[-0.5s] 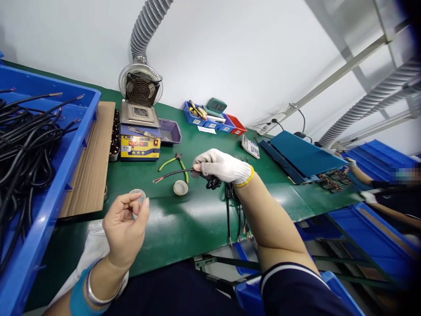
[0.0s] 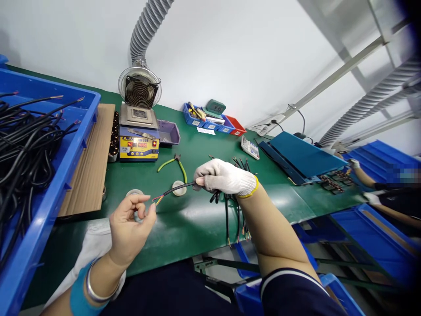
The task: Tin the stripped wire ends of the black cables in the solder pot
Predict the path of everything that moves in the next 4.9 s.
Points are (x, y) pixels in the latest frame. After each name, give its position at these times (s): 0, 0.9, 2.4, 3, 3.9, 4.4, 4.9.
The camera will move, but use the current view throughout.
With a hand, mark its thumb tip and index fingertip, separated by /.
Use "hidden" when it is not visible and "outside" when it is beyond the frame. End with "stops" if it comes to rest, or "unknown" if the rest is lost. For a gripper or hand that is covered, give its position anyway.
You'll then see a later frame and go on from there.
black cable with stripped wire ends: (209, 188) (212, 191) (168, 96) (221, 142) hidden hidden hidden
left hand: (153, 205)/(150, 199) (154, 209)/(154, 210) (168, 226)/(171, 223) (174, 235)/(170, 234) (97, 258)/(105, 253) unknown
right hand: (195, 182)/(197, 189) (197, 186)/(199, 193) (155, 88)/(162, 90) (204, 128)/(210, 134) unknown

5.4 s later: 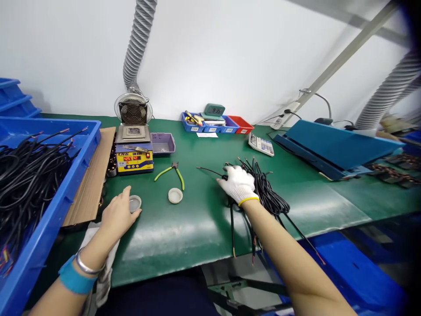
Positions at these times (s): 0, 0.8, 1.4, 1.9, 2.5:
thin metal solder scraper: (134, 147) (139, 140) (143, 130) stops
left hand: (137, 206)/(130, 188) (146, 201)/(132, 179) (149, 202)/(135, 176) (150, 205)/(139, 178) (152, 207)/(141, 178)
right hand: (218, 179)/(223, 170) (149, 143)/(145, 139) (149, 130)/(145, 128) stops

